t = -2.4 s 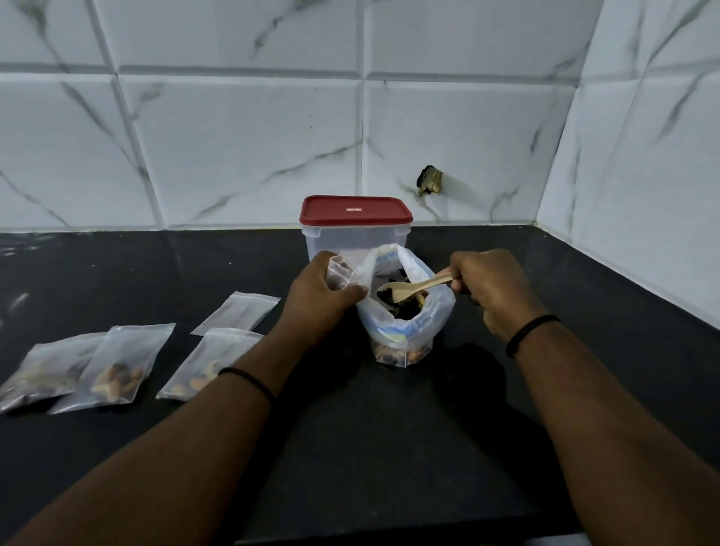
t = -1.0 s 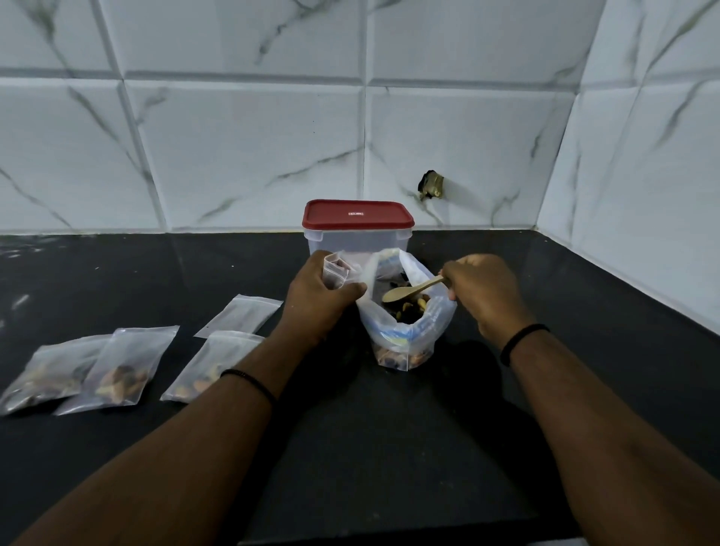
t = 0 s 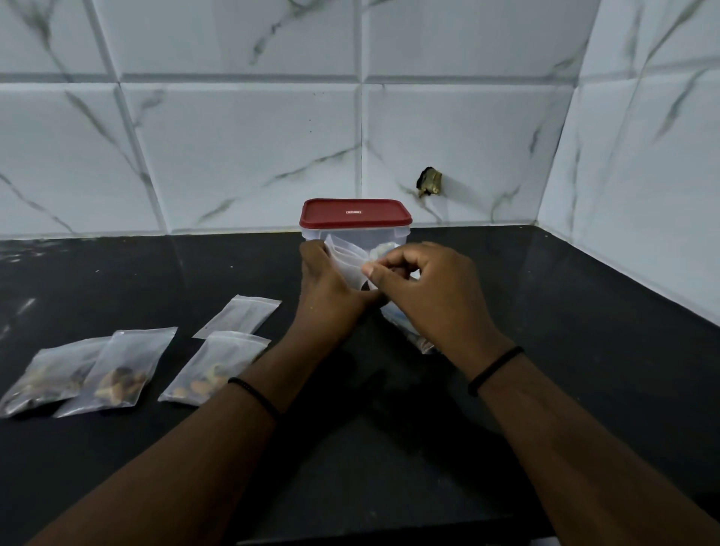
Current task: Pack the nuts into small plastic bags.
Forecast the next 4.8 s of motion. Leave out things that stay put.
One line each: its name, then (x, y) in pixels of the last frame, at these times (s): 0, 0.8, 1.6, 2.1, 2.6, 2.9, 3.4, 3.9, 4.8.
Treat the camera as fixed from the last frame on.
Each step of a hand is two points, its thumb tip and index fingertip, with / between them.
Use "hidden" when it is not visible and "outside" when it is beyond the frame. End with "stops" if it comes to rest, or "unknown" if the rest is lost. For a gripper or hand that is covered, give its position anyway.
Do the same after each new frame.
small clear zip bag: (349, 265) (373, 285) (382, 292) (384, 296) (374, 287) (343, 287) (202, 392) (210, 371) (188, 358)
small clear zip bag: (238, 316) (238, 316) (238, 316) (238, 316) (238, 316) (238, 316) (238, 316) (237, 311) (334, 253)
left hand: (400, 282)/(339, 249) (351, 257)/(356, 259) (365, 261)/(371, 267) (369, 268)/(375, 274) (356, 260)/(359, 268) (316, 256)/(321, 264) (192, 353)/(189, 367) (190, 340)/(196, 350) (339, 228)/(335, 262)
right hand: (367, 263)/(376, 271) (403, 259)/(402, 263) (393, 265)/(397, 268) (393, 269)/(394, 271) (400, 257)/(403, 264) (373, 255)/(376, 263) (249, 343)/(252, 368) (263, 310)/(277, 312) (346, 254)/(345, 252)

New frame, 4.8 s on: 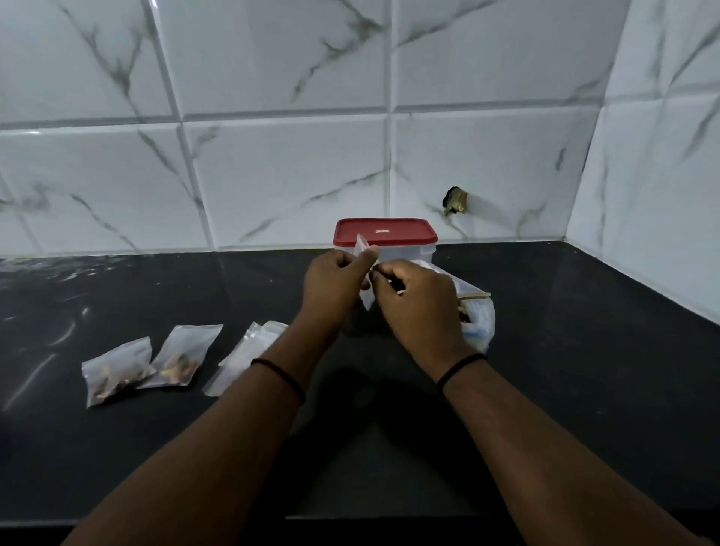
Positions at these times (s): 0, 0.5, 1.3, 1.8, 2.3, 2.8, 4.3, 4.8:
small clear zip bag: (366, 270) (373, 275) (379, 279) (369, 284) (362, 286) (362, 282) (420, 320) (422, 319)
left hand: (370, 248)/(366, 278) (359, 275)/(368, 290) (394, 317)/(376, 244) (387, 307)/(368, 262) (381, 303)/(362, 271) (378, 298)/(363, 279) (442, 343)/(428, 298) (439, 339)/(426, 293)
right hand: (376, 271)/(375, 269) (368, 277)/(376, 278) (403, 275)/(406, 298) (367, 282)/(380, 286) (368, 271)/(366, 272) (359, 282)/(352, 286) (474, 272)/(474, 273) (466, 281)/(474, 287)

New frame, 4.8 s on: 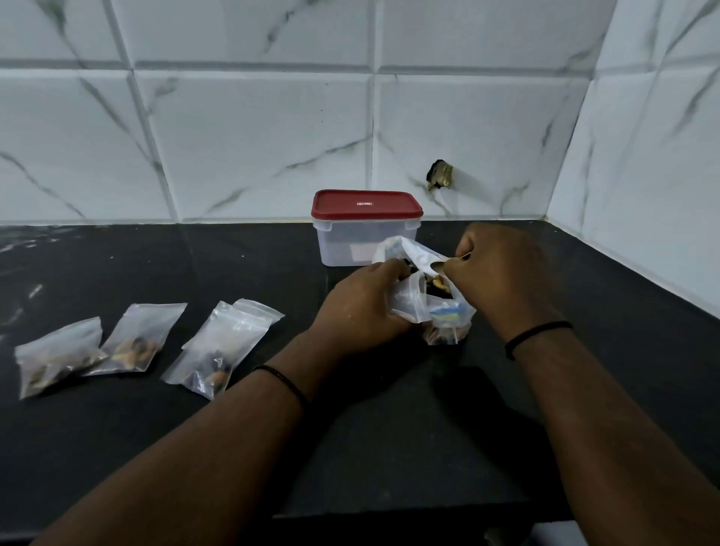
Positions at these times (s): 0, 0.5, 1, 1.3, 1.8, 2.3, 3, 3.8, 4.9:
small wooden spoon: (442, 266) (440, 277) (437, 274) (440, 269) (439, 280) (437, 279) (433, 287) (412, 250) (426, 276)
small clear zip bag: (408, 297) (404, 296) (404, 297) (400, 296) (397, 294) (393, 293) (385, 291) (362, 274) (366, 281)
left hand: (426, 319)/(412, 269) (423, 317)/(407, 271) (423, 317)/(406, 268) (420, 318)/(405, 266) (418, 320)/(401, 270) (414, 319)/(397, 271) (412, 318)/(395, 270) (389, 287)/(367, 260) (395, 296)/(373, 264)
right hand: (454, 257)/(463, 263) (451, 267)/(463, 275) (446, 265)/(460, 274) (453, 258)/(464, 271) (447, 274)/(461, 282) (448, 271)/(460, 278) (448, 281)/(453, 283) (446, 245)/(447, 248) (446, 255)/(437, 267)

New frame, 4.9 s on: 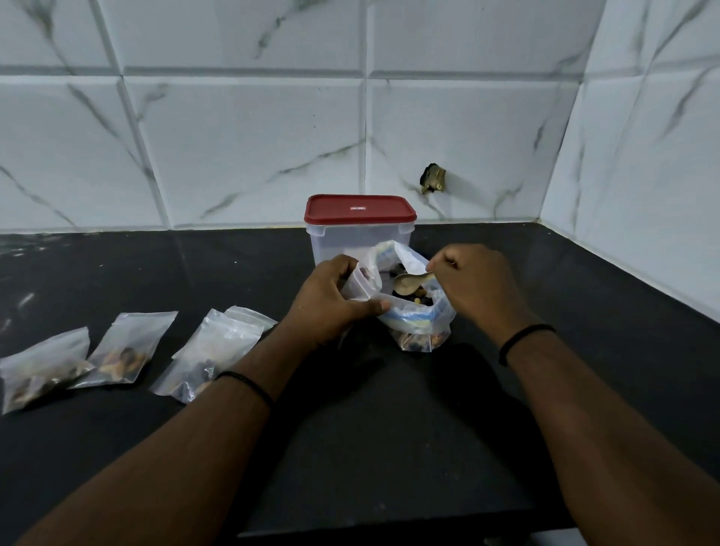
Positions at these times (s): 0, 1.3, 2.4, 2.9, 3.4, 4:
small wooden spoon: (420, 280) (392, 257) (424, 279) (423, 293) (412, 254) (391, 246)
left hand: (389, 302)/(367, 269) (382, 291)/(359, 268) (389, 303)/(371, 273) (390, 305)/(372, 275) (379, 291)/(361, 271) (377, 288)/(358, 265)
right hand: (440, 259)/(431, 271) (436, 249)/(409, 249) (444, 262)/(437, 276) (452, 281)/(431, 288) (452, 257)/(428, 250) (433, 244)/(405, 236)

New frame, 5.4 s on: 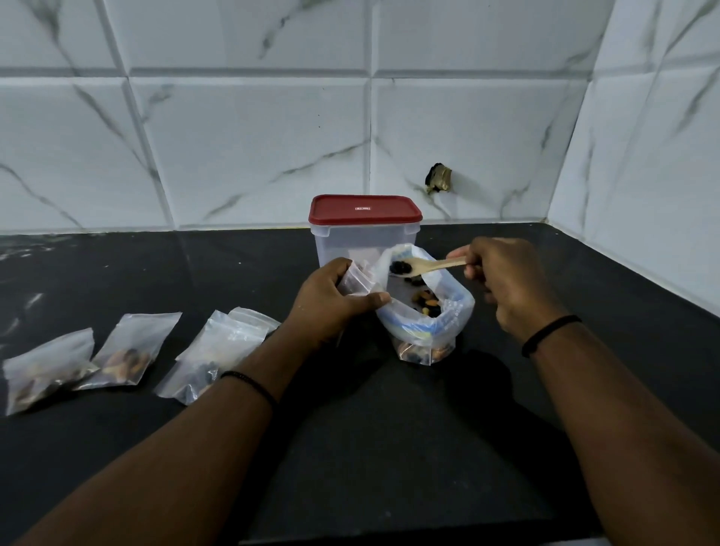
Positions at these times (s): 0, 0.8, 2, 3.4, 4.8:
small wooden spoon: (432, 265) (445, 269) (435, 278) (418, 286) (421, 257)
right hand: (474, 261)/(450, 261) (464, 248)/(454, 262) (472, 273)/(449, 274) (441, 274)/(422, 281) (464, 257)/(437, 255)

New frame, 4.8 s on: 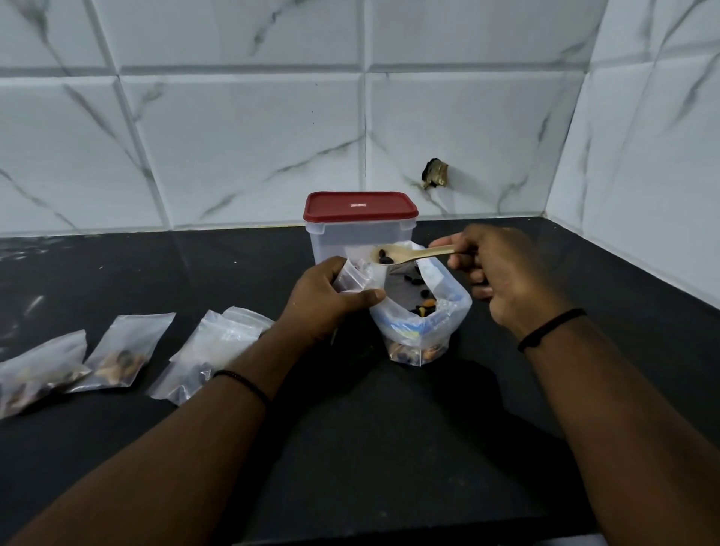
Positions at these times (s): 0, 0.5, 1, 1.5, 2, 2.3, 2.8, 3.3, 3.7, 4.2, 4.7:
small wooden spoon: (416, 253) (389, 251) (433, 294) (410, 280) (421, 270) (410, 284) (421, 295) (429, 285) (412, 250) (390, 255) (430, 281)
right hand: (460, 252)/(432, 250) (431, 239)/(399, 237) (445, 253)/(434, 276) (430, 261)/(411, 272) (443, 252)/(433, 267) (440, 274)/(418, 277) (455, 284)/(432, 292) (468, 275)/(441, 279) (456, 247)/(429, 243) (432, 237)/(406, 241) (444, 252)/(447, 273)

